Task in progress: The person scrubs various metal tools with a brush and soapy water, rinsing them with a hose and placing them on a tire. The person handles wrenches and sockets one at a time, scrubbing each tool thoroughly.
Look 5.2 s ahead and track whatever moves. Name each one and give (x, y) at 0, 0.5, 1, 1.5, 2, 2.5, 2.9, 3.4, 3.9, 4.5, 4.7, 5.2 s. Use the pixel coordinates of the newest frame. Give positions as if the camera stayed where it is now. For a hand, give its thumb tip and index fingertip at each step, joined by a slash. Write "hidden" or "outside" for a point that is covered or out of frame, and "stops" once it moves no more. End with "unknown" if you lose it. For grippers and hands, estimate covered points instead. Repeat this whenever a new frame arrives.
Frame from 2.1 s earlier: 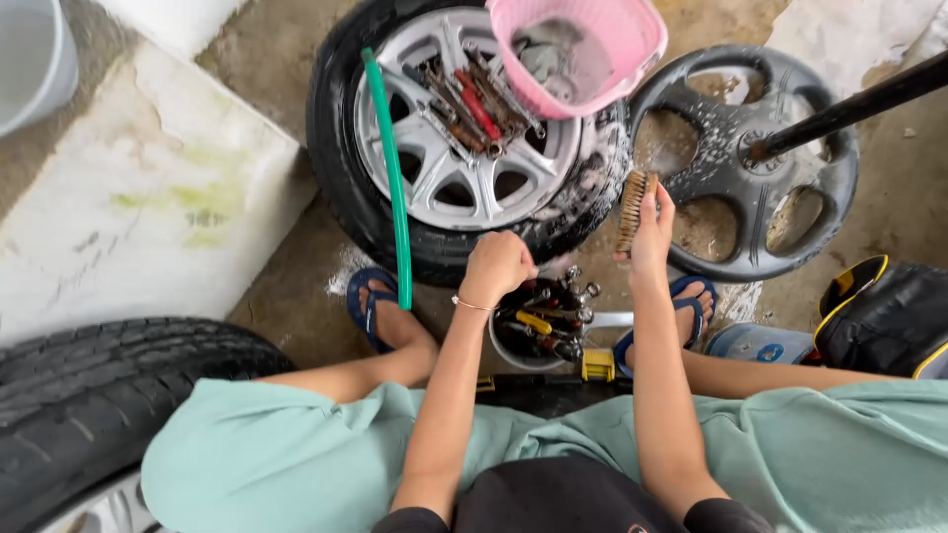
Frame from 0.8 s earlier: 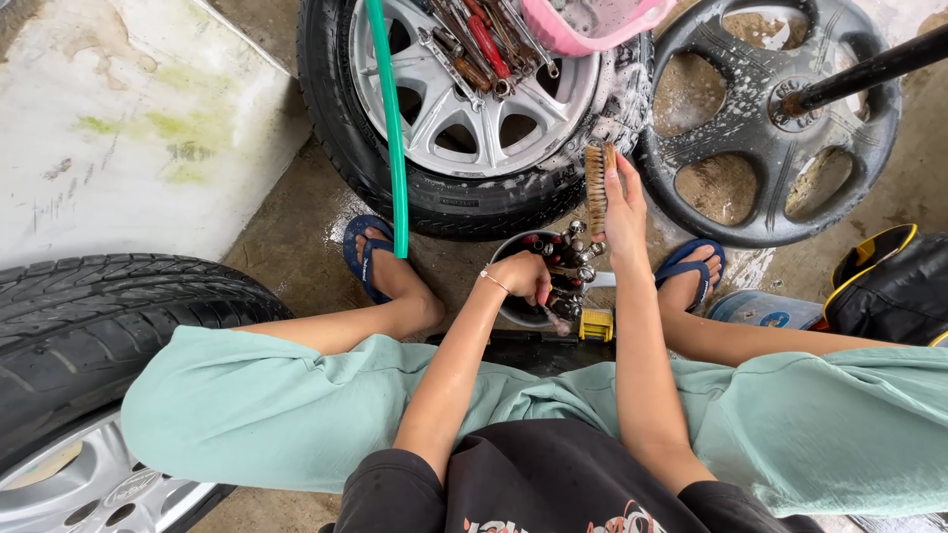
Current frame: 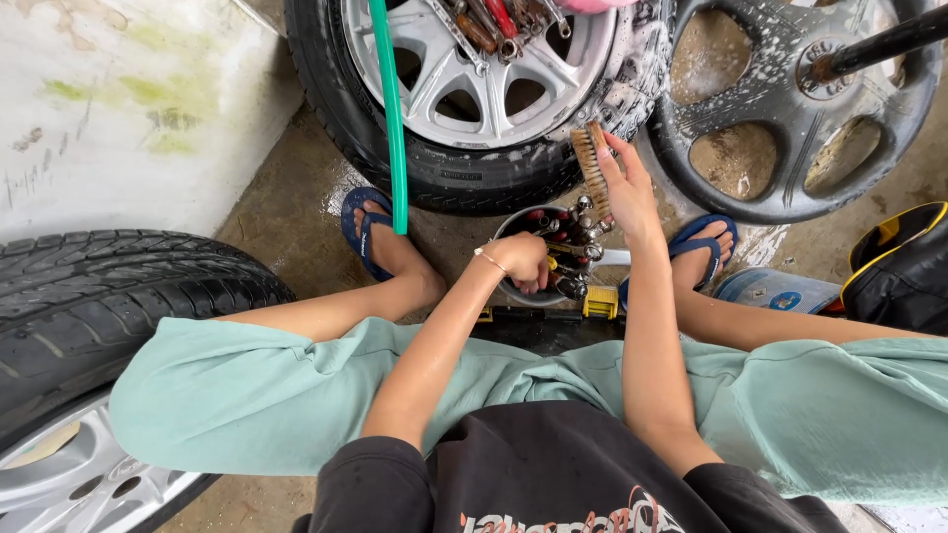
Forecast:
wooden scrub brush: (591, 166) (595, 164) (613, 173) (603, 172) (587, 145) outside outside (721, 25) (608, 89) (601, 106) (607, 88) (634, 51)
slim silver wrench: hidden hidden hidden hidden hidden hidden outside (603, 99) (579, 111) (573, 117) (582, 106) (591, 99)
left hand: (532, 291)/(540, 290) (589, 315)/(586, 315) (569, 306)/(566, 310) (531, 272)/(522, 274) (541, 137)/(531, 162) (470, 6)/(464, 25) (505, 20)/(508, 18) (604, 110)/(589, 100) (581, 128)/(570, 137) stops
right hand: (609, 148)/(610, 135) (608, 144)/(609, 129) (622, 164)/(625, 145) (611, 160)/(615, 141) (594, 132)/(601, 111) outside outside outside (596, 108)/(597, 79) (583, 124)/(573, 99) (597, 106)/(605, 77) (630, 58)/(635, 42)

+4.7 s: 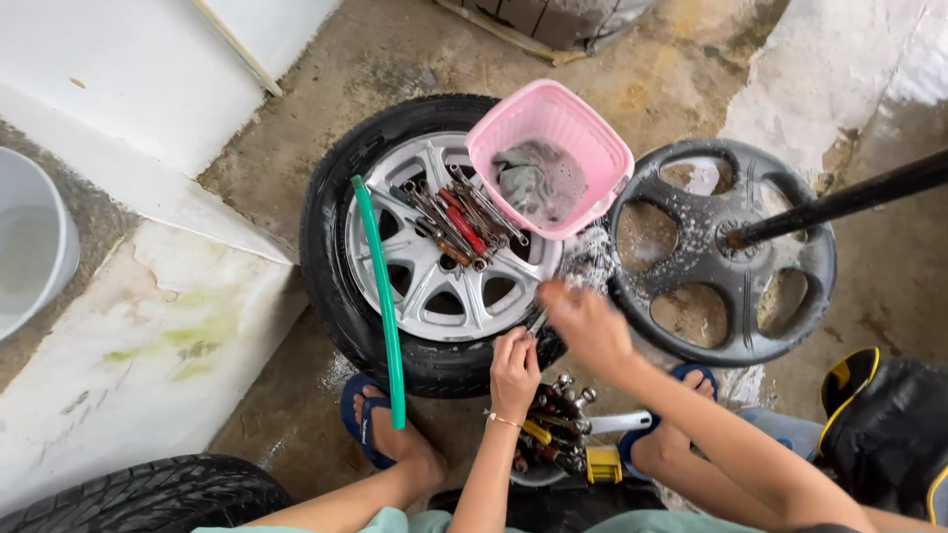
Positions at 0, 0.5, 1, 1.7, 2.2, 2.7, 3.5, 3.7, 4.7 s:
wooden scrub brush: (555, 299) (570, 275) (601, 254) (612, 289) (550, 322) (550, 313) (612, 261) (631, 305) (609, 323)
slim silver wrench: (536, 321) (543, 314) (555, 310) (553, 313) (527, 331) (525, 325) (565, 293) (563, 295) (554, 307)
left hand: (535, 337)/(532, 345) (535, 338)/(533, 346) (541, 339)/(537, 331) (538, 335)/(546, 326) (532, 339)/(509, 326) (533, 334)/(506, 320) (559, 317)/(553, 299) (577, 286)/(579, 266) (534, 322)/(528, 313)
right hand: (551, 312)/(552, 292) (568, 279)/(570, 269) (596, 258)/(602, 242) (615, 284)/(617, 264) (540, 341)/(529, 322) (537, 336)/(531, 316) (603, 257)/(610, 243) (647, 286)/(645, 279) (631, 305)/(626, 299)

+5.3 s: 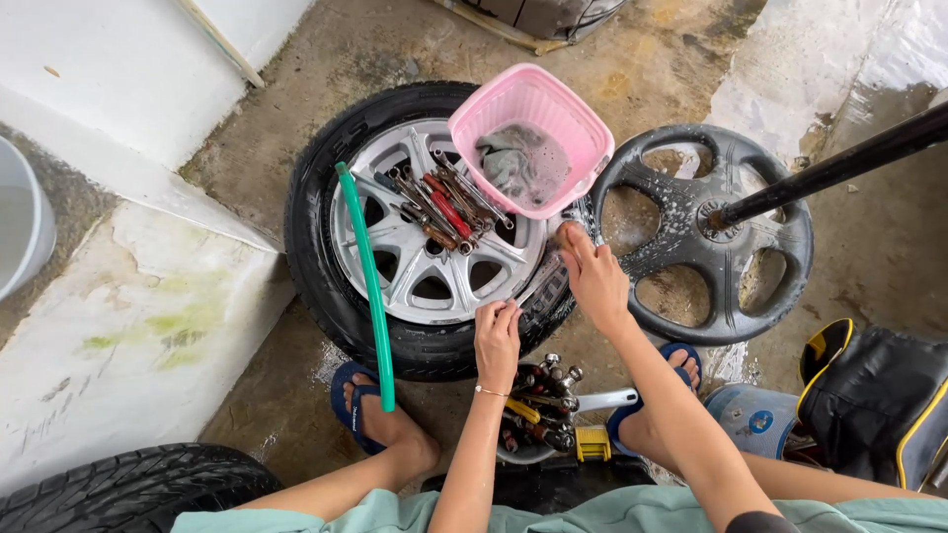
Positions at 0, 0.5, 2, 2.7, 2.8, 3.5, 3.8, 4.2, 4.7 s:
wooden scrub brush: (570, 241) (571, 244) (602, 264) (547, 296) (587, 247) (620, 247) (605, 305) (542, 332) (538, 337)
slim silver wrench: (538, 284) (532, 286) (540, 295) (526, 301) (543, 285) (540, 292) (524, 337) hidden hidden
left hand: (521, 310)/(515, 306) (517, 307)/(513, 309) (511, 310)/(518, 313) (524, 310)/(516, 308) (525, 310)/(518, 308) (524, 316)/(518, 314) (502, 354)/(499, 360) (503, 401)/(502, 408) (534, 414)/(518, 407)
right hand: (560, 261)/(566, 240) (564, 255)/(563, 234) (608, 250)/(613, 235) (542, 305)/(533, 289) (572, 259)/(577, 235) (606, 246)/(617, 238) (616, 284)/(616, 273) (549, 315)/(547, 295) (546, 318)/(544, 300)

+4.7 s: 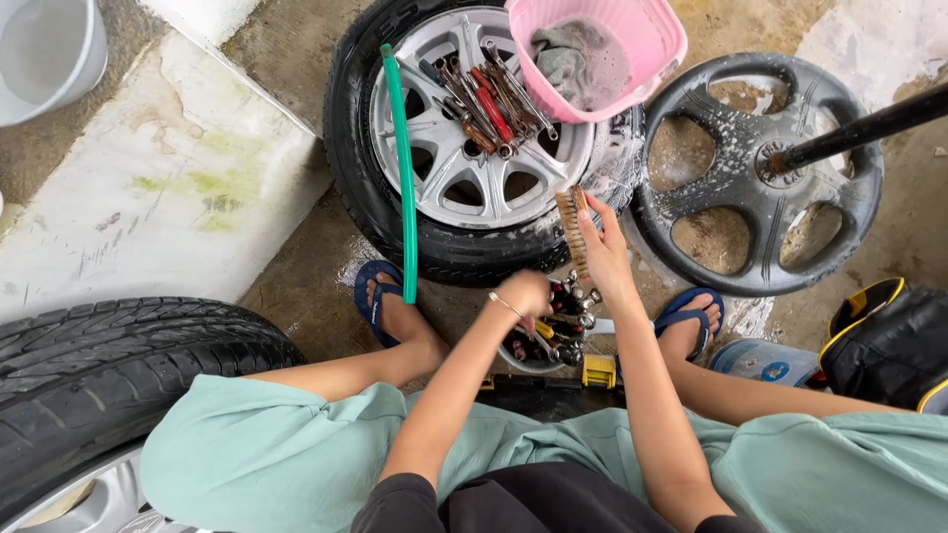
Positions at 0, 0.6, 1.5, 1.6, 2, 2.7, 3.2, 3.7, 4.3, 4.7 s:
wooden scrub brush: (573, 232) (610, 47) (691, 116) (677, 144) (606, 175) (636, 153) (638, 154) (640, 178) (648, 190) (633, 180)
short rusty tool: (477, 138) (511, 166) (566, 213) (568, 213) (572, 208) (570, 200) (573, 206) (580, 205) stops
left hand: (552, 321)/(537, 314) (493, 136)/(480, 151) (564, 222)/(555, 222) (565, 219)/(557, 219) (571, 215)/(567, 215) (565, 202)/(560, 203) (574, 219)/(567, 225) (600, 189)/(590, 184) (568, 209)/(555, 210) (559, 217)/(550, 221)
right hand: (585, 211)/(585, 197) (602, 73)/(627, 56) (709, 121)/(679, 102) (700, 130)/(684, 119) (607, 182)/(595, 159) (616, 166)/(620, 136) (620, 172)/(627, 141) (651, 167)/(661, 144) (661, 176)/(670, 156) (619, 190)/(627, 162)

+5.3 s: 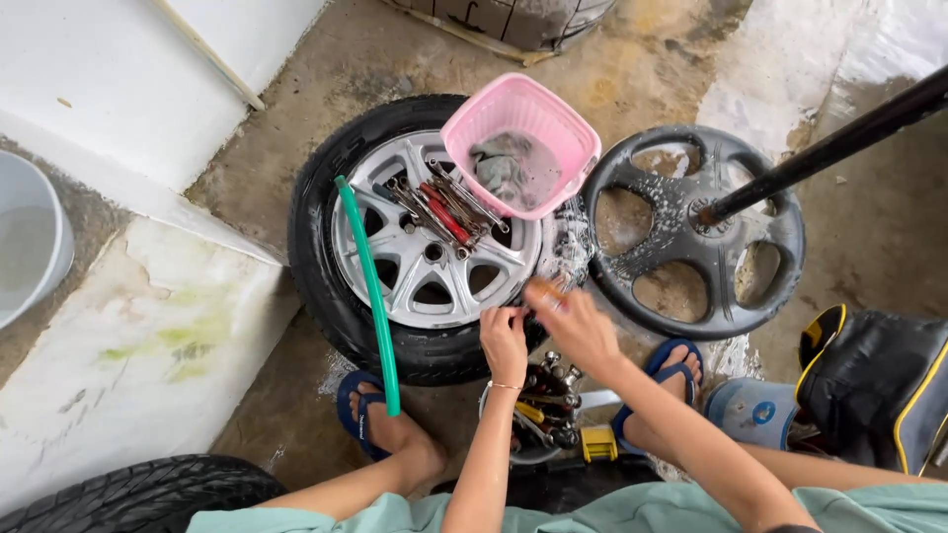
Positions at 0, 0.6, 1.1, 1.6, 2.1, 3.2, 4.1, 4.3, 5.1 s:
wooden scrub brush: (547, 298) (547, 288) (543, 279) (533, 291) (549, 313) (525, 317) (544, 176) (561, 176) (564, 277)
short rusty tool: (526, 311) (524, 307) (517, 329) (509, 351) (501, 373) hidden hidden hidden hidden
long ring wrench: hidden hidden hidden hidden hidden hidden (412, 237) (464, 265) (550, 277)
left hand: (521, 312)/(518, 319) (523, 308)/(519, 314) (520, 304)/(520, 305) (514, 307)/(515, 312) (480, 383)/(482, 393) (485, 288)/(481, 299) (412, 281)/(414, 269) (443, 316)/(444, 299) (519, 313)/(514, 305)
right hand: (536, 314)/(524, 292) (537, 302)/(526, 281) (534, 296)/(524, 273) (527, 312)/(518, 292) (554, 292)/(551, 276) (536, 301)/(533, 290) (520, 173)/(545, 169) (563, 155)/(565, 166) (560, 283)/(554, 264)

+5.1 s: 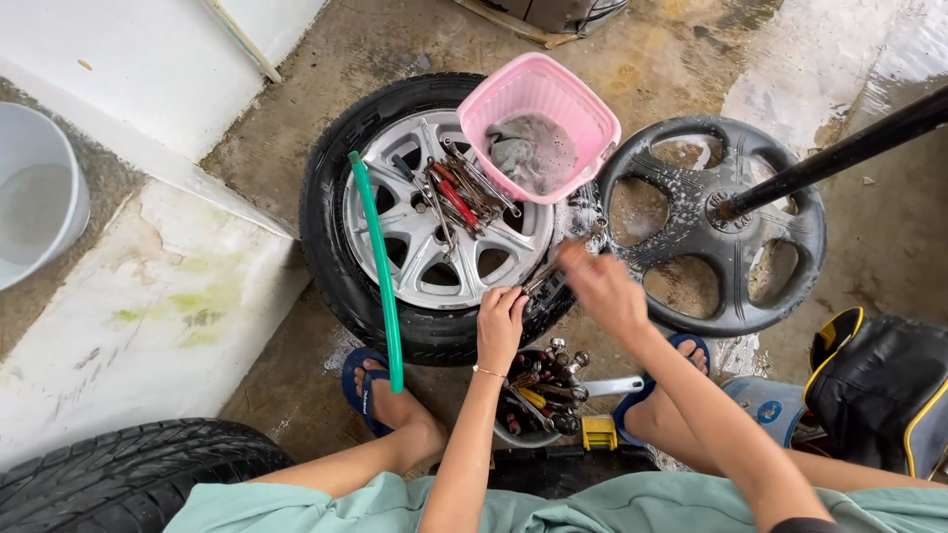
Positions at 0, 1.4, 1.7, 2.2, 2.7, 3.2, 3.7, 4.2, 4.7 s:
wooden scrub brush: (575, 262) (554, 280) (561, 270) (566, 262) (559, 268) (564, 266) (568, 269) (553, 279) (632, 285)
long ring wrench: (560, 262) (572, 253) (569, 254) (560, 255) (559, 257) (567, 253) (574, 253) stops
left hand: (527, 297)/(521, 288) (531, 290)/(523, 289) (531, 289)/(523, 289) (532, 286)/(523, 291) (527, 283)/(519, 294) (532, 288)/(522, 293) (535, 291)/(525, 293) (534, 290)/(525, 291) (546, 291)/(538, 271)
right hand: (570, 268)/(565, 248) (544, 299)/(543, 276) (553, 288)/(548, 261) (566, 271)/(556, 253) (560, 278)/(552, 265) (564, 273)/(563, 267) (564, 287)/(552, 266) (544, 304)/(539, 287) (650, 269)/(649, 264)

